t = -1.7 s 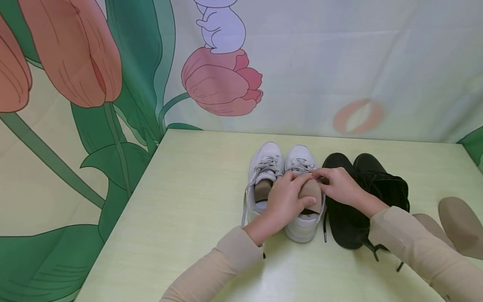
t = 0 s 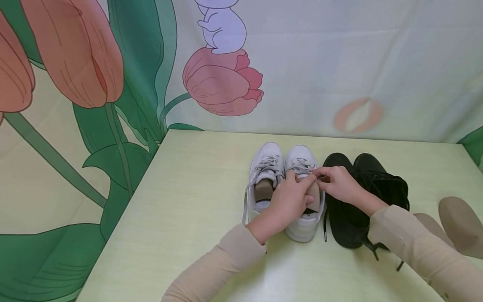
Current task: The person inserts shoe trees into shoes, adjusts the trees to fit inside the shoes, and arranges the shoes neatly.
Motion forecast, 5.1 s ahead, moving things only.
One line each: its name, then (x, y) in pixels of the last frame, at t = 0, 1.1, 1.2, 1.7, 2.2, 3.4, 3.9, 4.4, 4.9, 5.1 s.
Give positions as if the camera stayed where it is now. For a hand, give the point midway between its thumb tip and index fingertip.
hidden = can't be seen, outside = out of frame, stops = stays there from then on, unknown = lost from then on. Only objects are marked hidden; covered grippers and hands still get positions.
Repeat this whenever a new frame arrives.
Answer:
left hand: (302, 182) (300, 181) (300, 180) (300, 180) (299, 179) (299, 182) stops

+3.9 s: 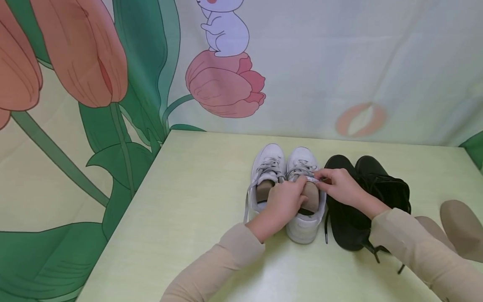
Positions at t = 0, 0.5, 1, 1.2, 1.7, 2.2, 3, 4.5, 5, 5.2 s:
left hand: (293, 188) (292, 187) (294, 188) (296, 187) (298, 188) (295, 187) (290, 178) stops
right hand: (301, 178) (300, 178) (299, 180) (299, 180) (300, 180) (301, 180) (299, 183) (295, 188) stops

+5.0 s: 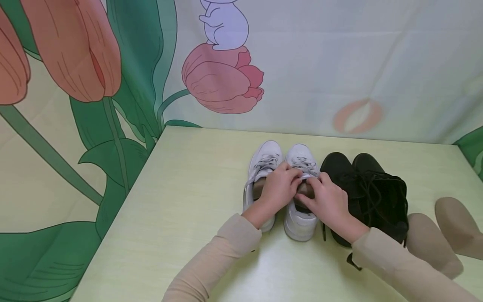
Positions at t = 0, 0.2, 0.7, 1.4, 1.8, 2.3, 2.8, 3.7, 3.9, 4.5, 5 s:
right hand: (291, 187) (290, 186) (289, 186) (292, 187) (296, 187) (294, 189) (293, 188) (293, 185) (294, 186) (300, 176) (301, 175)

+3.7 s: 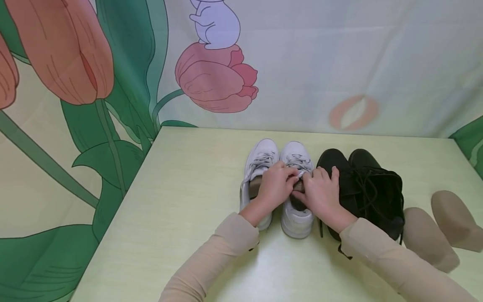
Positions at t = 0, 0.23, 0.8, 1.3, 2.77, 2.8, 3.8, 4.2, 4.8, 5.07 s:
right hand: (289, 183) (290, 184) (295, 174) (297, 173) (293, 180) (293, 180) (293, 179) (295, 178) (303, 181) (314, 181)

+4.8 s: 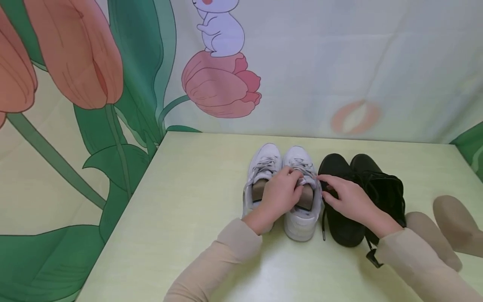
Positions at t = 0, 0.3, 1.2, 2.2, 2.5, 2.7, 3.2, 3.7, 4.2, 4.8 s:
left hand: (291, 177) (296, 173) (315, 182) (317, 182) (322, 181) (326, 182) (329, 186) (335, 188) (338, 189) (338, 191)
right hand: (306, 181) (317, 181) (343, 187) (374, 194) (380, 196) (383, 198) (387, 203) (391, 207) (394, 212) (397, 219)

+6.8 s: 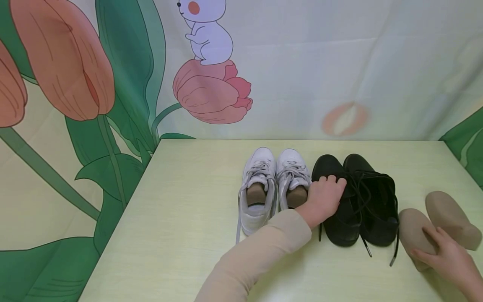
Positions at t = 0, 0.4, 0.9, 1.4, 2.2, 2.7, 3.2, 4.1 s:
tan shoe tree: (419, 238) (419, 237) (419, 236) (419, 235) (420, 228) (419, 222) (418, 219) (418, 212)
left hand: (323, 187) (324, 187) (327, 198) (327, 197) (323, 187) (324, 182) (322, 179) (321, 183)
right hand: (392, 224) (392, 224) (392, 222) (392, 222) (394, 218) (394, 213) (394, 211) (392, 206)

